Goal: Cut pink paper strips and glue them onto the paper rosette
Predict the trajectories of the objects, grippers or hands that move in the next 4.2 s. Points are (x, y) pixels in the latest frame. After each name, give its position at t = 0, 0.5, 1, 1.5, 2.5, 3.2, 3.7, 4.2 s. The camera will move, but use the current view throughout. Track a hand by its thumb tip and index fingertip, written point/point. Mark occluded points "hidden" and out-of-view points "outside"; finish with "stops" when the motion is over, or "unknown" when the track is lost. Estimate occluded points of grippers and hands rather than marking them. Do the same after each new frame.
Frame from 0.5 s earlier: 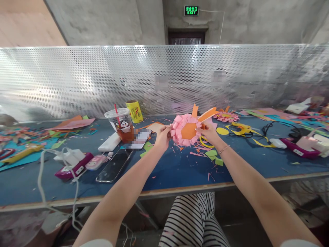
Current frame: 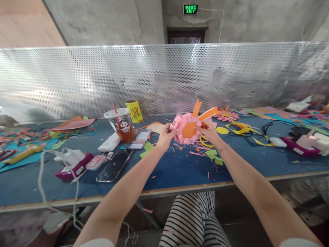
left hand: (179, 130)/(175, 128) (180, 131)/(173, 129) (177, 134)/(178, 134) (178, 138)/(183, 136) (180, 139)/(186, 136) (181, 133)/(177, 128) (179, 129)/(176, 127) (179, 132)/(173, 126)
right hand: (196, 128)/(201, 127) (195, 129)/(198, 126) (198, 127)/(200, 125) (200, 128)/(202, 125) (198, 131)/(200, 125) (197, 127)/(199, 123) (197, 127)/(197, 123) (203, 120)/(198, 121)

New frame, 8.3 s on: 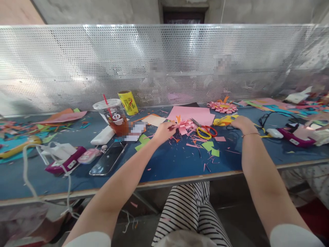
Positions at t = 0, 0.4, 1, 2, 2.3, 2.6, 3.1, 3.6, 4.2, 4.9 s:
pink and orange paper rosette: (185, 126) (184, 125) (182, 125) (180, 125) (181, 125) (181, 125) (181, 125) (182, 123) (176, 121) (183, 127)
yellow hot glue gun: (226, 121) (218, 106) (200, 119) (198, 120) (200, 119) (198, 121) (199, 122) (207, 117) (221, 122) (224, 124)
left hand: (176, 128)/(178, 128) (174, 125)/(175, 124) (178, 125)/(178, 124) (178, 125)/(178, 124) (178, 124)/(178, 125) (178, 124)/(179, 125) (178, 124)/(178, 125) (177, 123)/(176, 124) (166, 117)/(165, 118) (174, 121)/(173, 123)
right hand: (230, 124)/(233, 123) (218, 115)/(222, 109) (202, 121)/(206, 116) (202, 121)/(205, 118) (205, 118)/(208, 116) (206, 118)/(206, 119) (207, 118)/(208, 119) (209, 117)/(213, 113) (219, 116)/(225, 110) (182, 134)/(177, 119)

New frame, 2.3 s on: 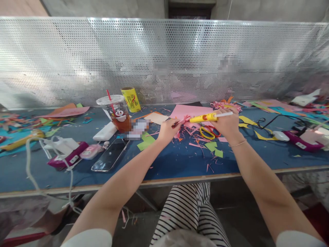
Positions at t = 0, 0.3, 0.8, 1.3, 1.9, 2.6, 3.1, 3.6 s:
yellow hot glue gun: (205, 118) (203, 121) (204, 121) (212, 116) (226, 123) (231, 124) stops
left hand: (182, 123)/(182, 123) (182, 123)/(182, 124) (182, 123)/(182, 124) (181, 121)/(180, 122) (170, 115)/(169, 116) (179, 120)/(177, 121) (180, 121)/(183, 118) (185, 131)/(193, 125)
right hand: (210, 118)/(213, 116) (211, 117)/(211, 118) (212, 117)/(213, 118) (214, 117)/(218, 112) (223, 117)/(230, 110) (186, 133)/(182, 118) (189, 131)/(184, 117) (194, 127)/(195, 112)

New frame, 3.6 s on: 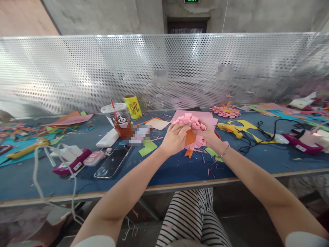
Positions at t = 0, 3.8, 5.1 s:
pink and orange paper rosette: (190, 133) (178, 143) (178, 143)
yellow-handled scissors: (215, 136) (203, 136) (205, 134)
right hand: (193, 132)/(195, 118) (198, 136)/(197, 129) (206, 137)/(209, 133)

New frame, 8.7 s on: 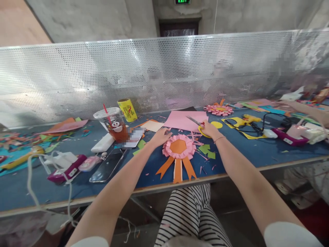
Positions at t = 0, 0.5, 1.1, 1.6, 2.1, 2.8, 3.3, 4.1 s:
yellow-handled scissors: (201, 126) (200, 127) (219, 115) (209, 117) (211, 115) (209, 117) (213, 115) (209, 118)
pink paper sheet: (186, 121) (186, 121) (191, 116) (173, 119) (173, 121) (179, 127) (184, 120) (169, 111)
left hand: (171, 134)/(170, 133) (159, 127)/(161, 129) (165, 130)/(166, 125) (167, 128)/(164, 121) (162, 128)/(160, 123) (173, 135)/(173, 123) (166, 128)/(168, 126) (158, 124)/(159, 125)
right hand: (200, 128)/(203, 125) (200, 128)/(203, 124) (209, 113)/(214, 113) (199, 121)/(200, 116) (199, 119)/(204, 113) (198, 120)/(203, 113) (202, 115)/(208, 111) (200, 118)/(204, 117)

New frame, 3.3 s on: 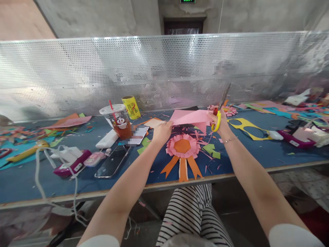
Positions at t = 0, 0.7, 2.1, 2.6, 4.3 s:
yellow-handled scissors: (218, 115) (214, 118) (219, 117) (208, 122) hidden
pink paper sheet: (189, 119) (174, 109) (192, 109) (189, 139) hidden
left hand: (171, 126)/(173, 124) (162, 122)/(164, 123) (170, 125)/(165, 119) (159, 118)/(163, 121) (167, 127)/(165, 124)
right hand: (208, 115)/(214, 110) (205, 117)/(209, 117) (208, 118)/(210, 114) (204, 131)/(200, 126) unknown

